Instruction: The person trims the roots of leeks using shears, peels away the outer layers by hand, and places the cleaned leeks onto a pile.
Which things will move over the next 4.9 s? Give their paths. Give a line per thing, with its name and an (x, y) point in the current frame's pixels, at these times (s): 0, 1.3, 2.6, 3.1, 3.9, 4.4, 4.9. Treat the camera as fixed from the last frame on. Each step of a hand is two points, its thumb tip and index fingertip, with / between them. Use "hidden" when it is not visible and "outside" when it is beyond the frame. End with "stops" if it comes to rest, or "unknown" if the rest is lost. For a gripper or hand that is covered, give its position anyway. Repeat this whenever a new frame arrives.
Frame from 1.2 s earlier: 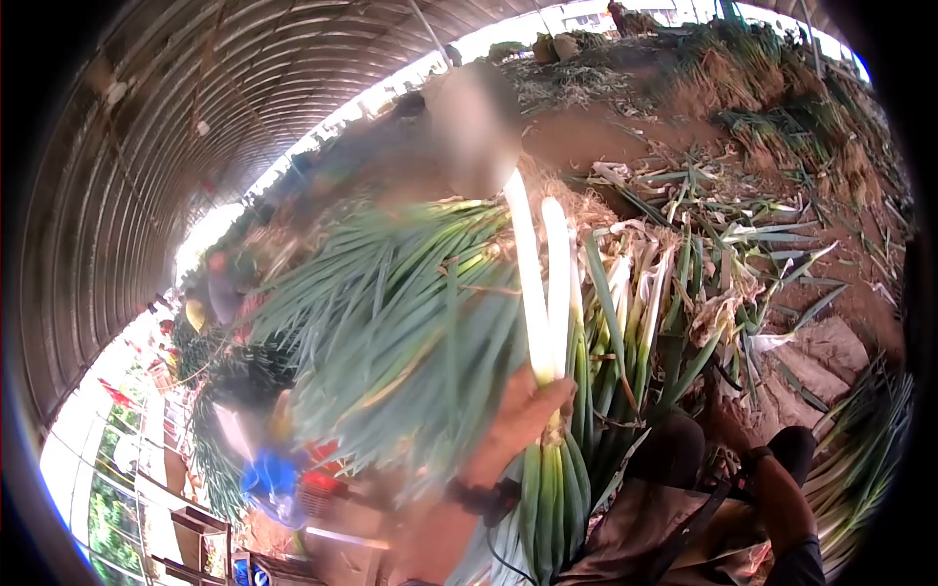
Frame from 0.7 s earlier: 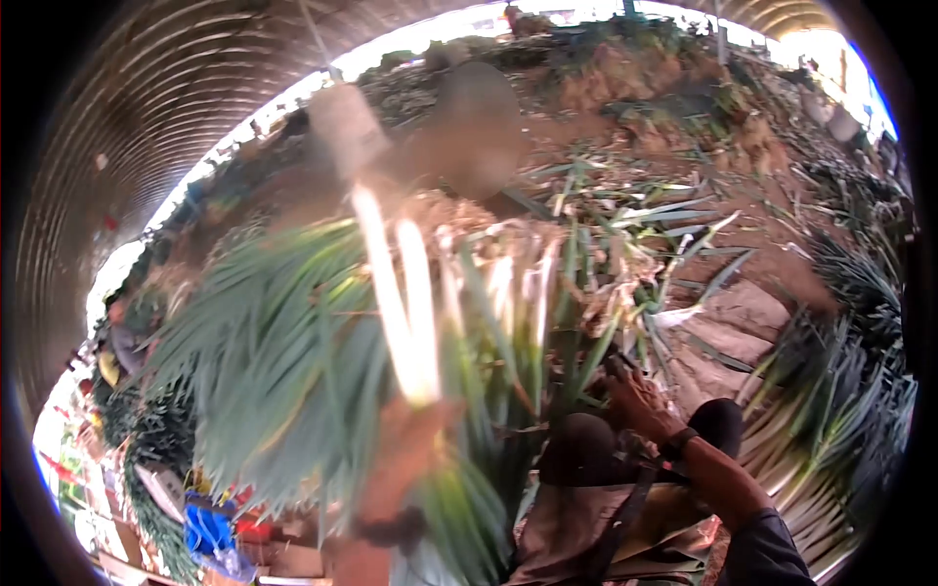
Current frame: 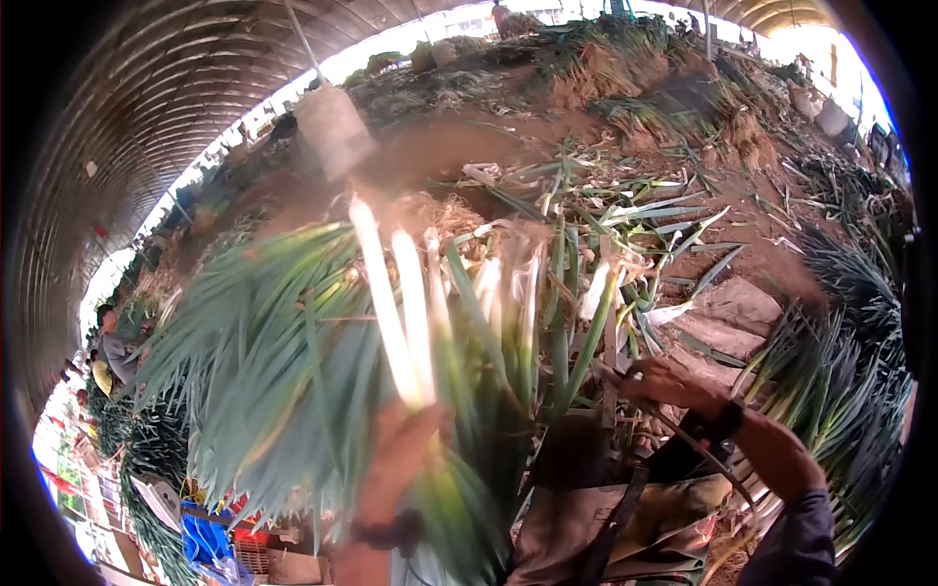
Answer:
bunch of peeled leeks: (419, 398) (415, 396) (872, 357) (800, 452) hidden hidden hidden
dark shears: (614, 378) (620, 403) hidden hidden hidden hidden hidden
leek with roots: hidden hidden hidden hidden (531, 326) (543, 328) (588, 312)
left hand: (440, 410)/(442, 413) (431, 403)/(437, 403) (454, 371)/(441, 353) (491, 396)/(489, 384) (534, 358)/(528, 354) (555, 354)/(539, 348) (537, 343)/(534, 342)
right hand: (620, 390)/(626, 396) (637, 443)/(633, 409) (862, 400)/(868, 399) (794, 426)/(801, 421) (582, 375)/(581, 369) (583, 314)/(575, 317) (577, 321)/(568, 318)

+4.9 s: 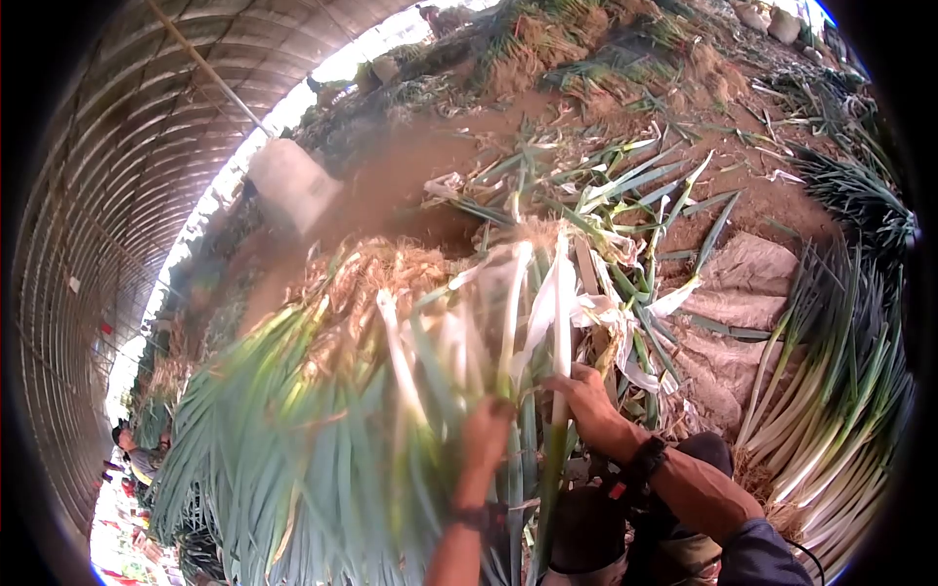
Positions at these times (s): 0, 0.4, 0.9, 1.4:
leek with roots: (561, 369) (550, 370) (582, 353) (555, 377)
leek with roots: (506, 369) (503, 374) (550, 364) (537, 389)
left hand: (513, 410)/(512, 404) (528, 397)/(507, 389) (513, 411)/(486, 385) (537, 471)/(527, 436)
right hand: (548, 386)/(539, 380) (545, 388)/(532, 394) (570, 367)/(565, 369) (544, 400)/(539, 376)

